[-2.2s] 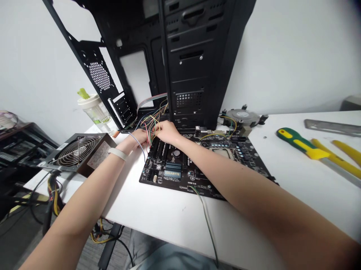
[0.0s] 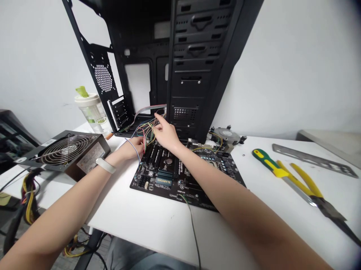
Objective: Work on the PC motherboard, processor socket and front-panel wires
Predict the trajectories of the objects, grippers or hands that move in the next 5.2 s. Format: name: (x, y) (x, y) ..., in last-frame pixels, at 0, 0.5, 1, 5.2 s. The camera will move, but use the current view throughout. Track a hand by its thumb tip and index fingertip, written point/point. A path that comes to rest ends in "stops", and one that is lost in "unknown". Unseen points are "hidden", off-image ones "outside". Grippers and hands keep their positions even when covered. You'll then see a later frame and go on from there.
green and yellow screwdriver: (275, 169) (275, 169) (275, 169) (88, 105)
power supply unit with fan grille: (68, 152) (68, 152) (68, 152) (108, 182)
left hand: (147, 147)/(147, 149) (138, 156)/(141, 156) (128, 175)/(153, 179) (89, 149)/(96, 148)

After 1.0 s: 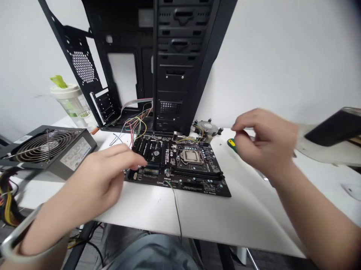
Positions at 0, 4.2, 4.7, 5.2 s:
green and yellow screwdriver: (232, 144) (84, 98) (81, 99) (77, 101)
power supply unit with fan grille: (48, 150) (95, 176) stops
left hand: (116, 166)/(140, 169) (73, 145)/(81, 144) (73, 145)/(80, 145) (72, 146)/(80, 140)
right hand: (239, 133)/(234, 137) (67, 105)/(73, 99) unknown

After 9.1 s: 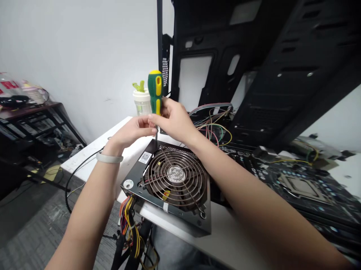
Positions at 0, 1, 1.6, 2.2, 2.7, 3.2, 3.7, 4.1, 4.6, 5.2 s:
left hand: (157, 134)/(154, 130) (163, 133)/(157, 133) (156, 134)/(156, 134) (164, 134)/(153, 134) (164, 135)/(158, 133) (164, 134)/(159, 136) (165, 134)/(152, 134) (162, 132)/(158, 136) (165, 135)/(155, 133) (163, 133)/(159, 138)
right hand: (147, 117)/(151, 112) (152, 114)/(154, 102) (153, 116)/(153, 105) (150, 114)/(155, 104) (149, 117)/(152, 105) (156, 114)/(152, 103) (149, 115)/(154, 106) (157, 116)/(152, 101) (150, 118)/(152, 106) (152, 116)/(152, 105)

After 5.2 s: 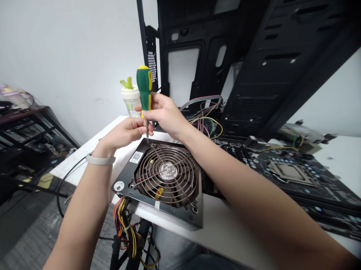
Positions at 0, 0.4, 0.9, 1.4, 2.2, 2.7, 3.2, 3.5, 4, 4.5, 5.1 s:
green and yellow screwdriver: (145, 98) (140, 100) (140, 99) (146, 99) (140, 100) (136, 100) (141, 100) (141, 99) (140, 100) (144, 99) (140, 99)
left hand: (152, 131)/(150, 135) (154, 134)/(147, 133) (155, 133)/(139, 133) (151, 132)/(150, 135) (157, 134)/(141, 135) (151, 135)/(150, 138) (154, 132)/(150, 135) (156, 131)/(145, 133) (154, 133)/(150, 137) (154, 131)/(150, 136) (155, 136)/(143, 138)

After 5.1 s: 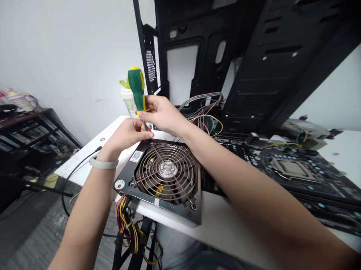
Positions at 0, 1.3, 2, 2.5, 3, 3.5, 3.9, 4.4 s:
green and yellow screwdriver: (139, 99) (140, 99) (146, 98) (110, 95) (111, 126) (114, 123) (111, 124) (92, 124)
left hand: (155, 136)/(143, 138) (154, 136)/(144, 136) (154, 135)/(143, 136) (80, 168)/(106, 165) (109, 182)/(116, 183) (112, 180)/(118, 181) (109, 179)/(117, 180) (116, 177)/(118, 177)
right hand: (136, 115)/(136, 110) (138, 119)/(138, 111) (139, 117)/(142, 110) (81, 124)/(103, 114) (95, 156)/(110, 138) (97, 157)/(103, 138) (97, 164)/(87, 138) (89, 170)/(90, 145)

